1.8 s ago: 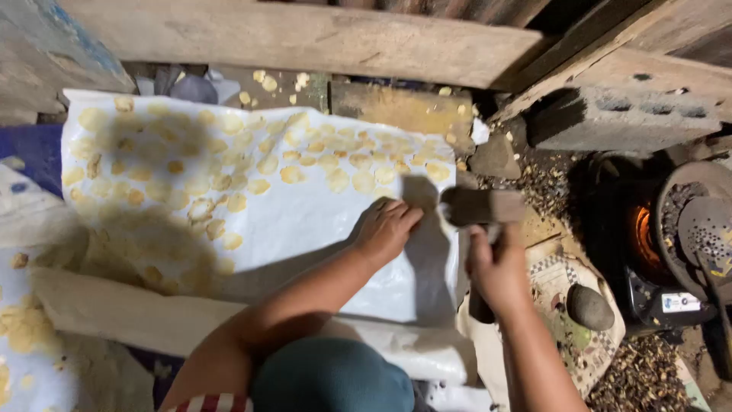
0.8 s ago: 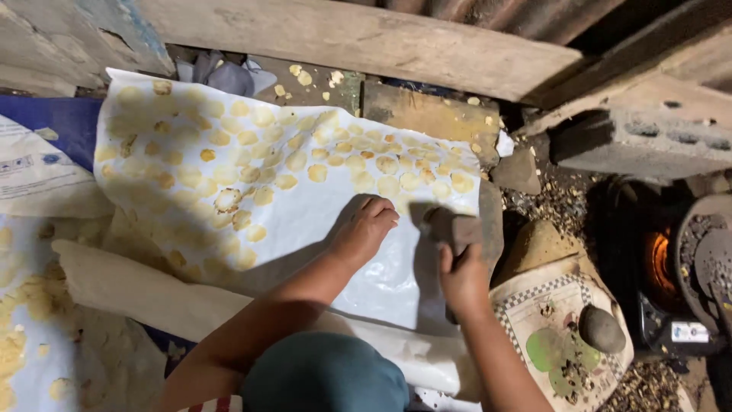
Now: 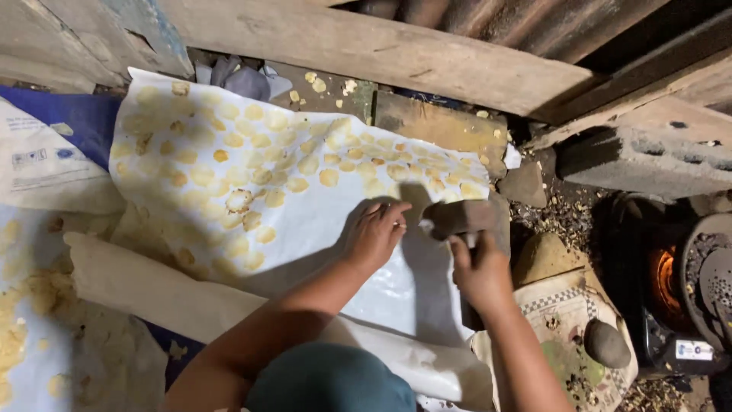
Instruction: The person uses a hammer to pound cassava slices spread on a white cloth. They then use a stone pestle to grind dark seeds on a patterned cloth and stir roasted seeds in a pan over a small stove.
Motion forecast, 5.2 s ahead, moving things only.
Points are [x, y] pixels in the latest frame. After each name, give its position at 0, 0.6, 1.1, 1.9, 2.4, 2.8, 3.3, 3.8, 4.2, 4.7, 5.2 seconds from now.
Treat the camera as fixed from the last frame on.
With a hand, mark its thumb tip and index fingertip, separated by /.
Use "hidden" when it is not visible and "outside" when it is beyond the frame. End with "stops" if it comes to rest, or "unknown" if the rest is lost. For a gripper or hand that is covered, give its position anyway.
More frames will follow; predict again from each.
short-handled metal hammer: [464, 240] [434, 239] [412, 230] [392, 226] [393, 230] [389, 229] [393, 238] stops
left hand: [402, 231]/[409, 207] [381, 219]/[380, 216] [351, 233]/[350, 226] [343, 212]/[342, 187] [334, 215]/[341, 191] [336, 212]/[343, 195] [341, 216]/[347, 196] [338, 228]/[345, 202] [349, 228]/[349, 203] [348, 228]/[350, 203] [322, 203]/[340, 205]
right hand: [454, 237]/[472, 251] [422, 239]/[437, 251] [399, 231]/[424, 224] [379, 229]/[402, 222] [381, 237]/[400, 231] [380, 239]/[401, 233] [503, 202]/[505, 203] [505, 147]/[510, 154] [504, 137]/[511, 141] [501, 134]/[508, 132] [393, 210]/[399, 196]

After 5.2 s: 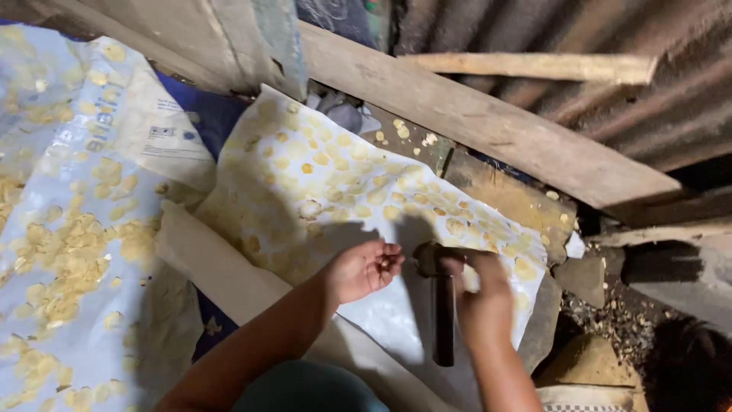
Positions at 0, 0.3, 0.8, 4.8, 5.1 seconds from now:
short-handled metal hammer: [441, 292] [445, 276] [487, 238] [500, 327] [500, 327]
left hand: [381, 238]/[397, 244] [376, 228]/[377, 229] [403, 232]/[410, 229] unknown
right hand: [449, 264]/[458, 252] [435, 290]/[449, 281] [471, 244]/[481, 249] outside outside

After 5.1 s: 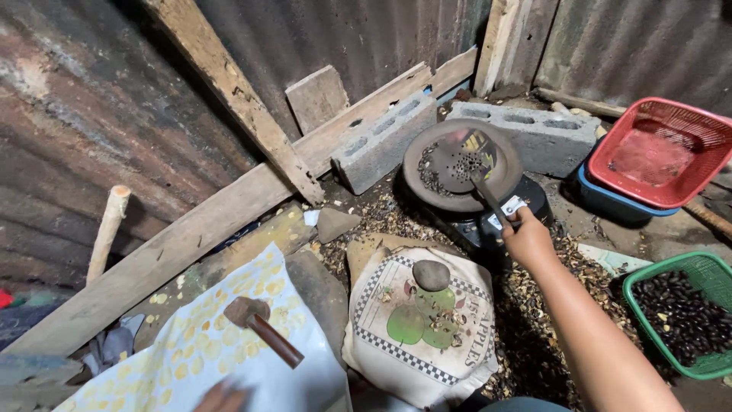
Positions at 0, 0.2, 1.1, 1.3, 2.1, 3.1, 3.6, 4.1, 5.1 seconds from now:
round grey stone pestle: [431, 275] [431, 275] [423, 269] [432, 270] [434, 322] stops
perforated ladle with wooden handle: [479, 183] [462, 188] [470, 187] [470, 187] [470, 187] [481, 176] [471, 189] [435, 274] [464, 184]
patterned cloth with apple print and checkered border: [421, 322] [421, 322] [423, 315] [438, 313] [417, 320] stops
left hand: [281, 411]/[270, 381] [323, 353]/[322, 327] [384, 306]/[374, 293] [415, 300]/[406, 281] [380, 303]/[376, 287] [396, 284]/[385, 265] [426, 311]/[395, 275] [427, 308]/[388, 269] [417, 307]/[415, 291]
right hand: [509, 230]/[514, 223] [491, 226]/[496, 226] [433, 281]/[424, 261] [435, 282]/[424, 263] [448, 287]/[447, 272] [533, 224]/[526, 219] [535, 235]/[525, 229] [536, 319]/[523, 298] [509, 216]/[513, 214]

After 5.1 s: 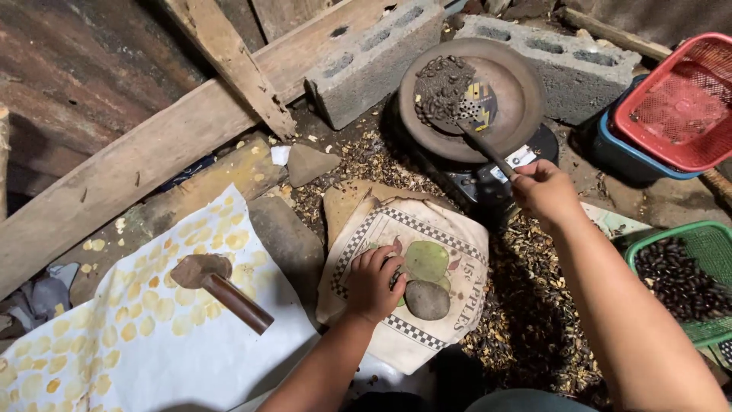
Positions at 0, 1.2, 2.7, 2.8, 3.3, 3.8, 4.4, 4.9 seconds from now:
round grey stone pestle: [427, 300] [427, 300] [427, 300] [427, 300] [427, 300] [427, 300] [452, 260] [430, 263]
left hand: [404, 274]/[403, 258] [402, 281]/[400, 264] [403, 280]/[403, 264] [403, 281]/[403, 264] [403, 281]/[403, 263] [389, 269]/[397, 261] [421, 271]/[421, 265] [398, 272]/[397, 259]
right hand: [519, 176]/[523, 174] [532, 180]/[533, 178] [525, 177]/[527, 175] [529, 177]/[532, 175] [521, 179]/[523, 176] [433, 278]/[430, 262] [451, 276]/[458, 248] [432, 273]/[438, 249]

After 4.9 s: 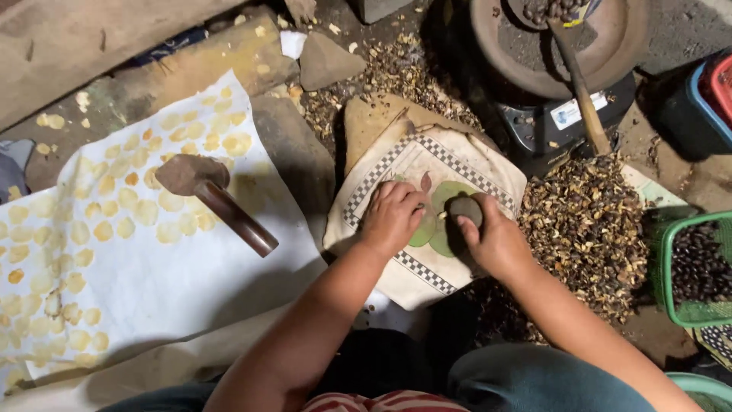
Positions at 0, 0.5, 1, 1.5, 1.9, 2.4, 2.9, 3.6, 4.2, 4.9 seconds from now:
round grey stone pestle: [463, 212] [437, 209] [445, 212] [445, 196] [453, 199] [444, 201] [427, 206] [421, 206] [427, 199] [432, 198]
left hand: [422, 215]/[424, 201] [425, 216]/[423, 196] [424, 213]/[421, 204] [410, 213]/[413, 199] [430, 215]/[426, 204] [412, 210]/[414, 199] [407, 218]/[405, 195] [405, 215]/[404, 184] [409, 211]/[406, 193] [413, 212]/[407, 199]
right hand: [462, 223]/[472, 197] [443, 225]/[445, 194] [448, 230]/[451, 200] [445, 212]/[451, 185] [455, 220]/[461, 189] [444, 224]/[449, 195] [434, 223]/[437, 193] [424, 224]/[420, 195] [427, 217]/[428, 185] [434, 220]/[434, 185]

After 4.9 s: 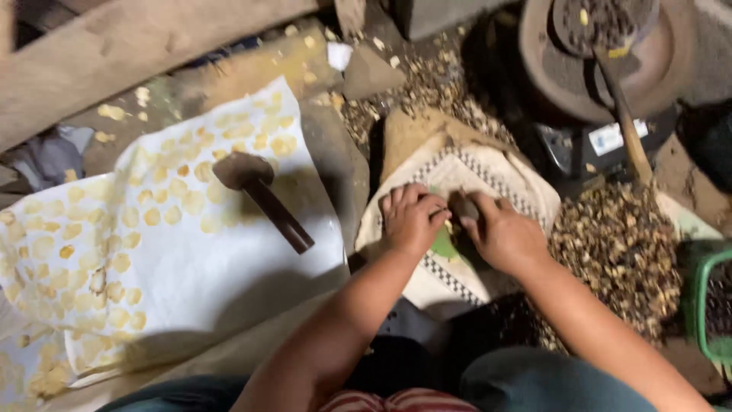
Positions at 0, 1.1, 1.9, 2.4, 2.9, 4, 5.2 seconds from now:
round grey stone pestle: [464, 208] [455, 206] [457, 208] [460, 212] [455, 205] [451, 209] [439, 201]
left hand: [445, 221]/[440, 207] [429, 221]/[424, 205] [442, 223]/[435, 203] [439, 218]/[437, 207] [426, 218]/[429, 207] [429, 219]/[425, 210] [437, 253]/[412, 203]
right hand: [467, 229]/[469, 196] [460, 223]/[462, 195] [466, 232]/[467, 205] [464, 233]/[466, 206] [463, 223]/[465, 196] [455, 232]/[457, 203] [443, 221]/[445, 193]

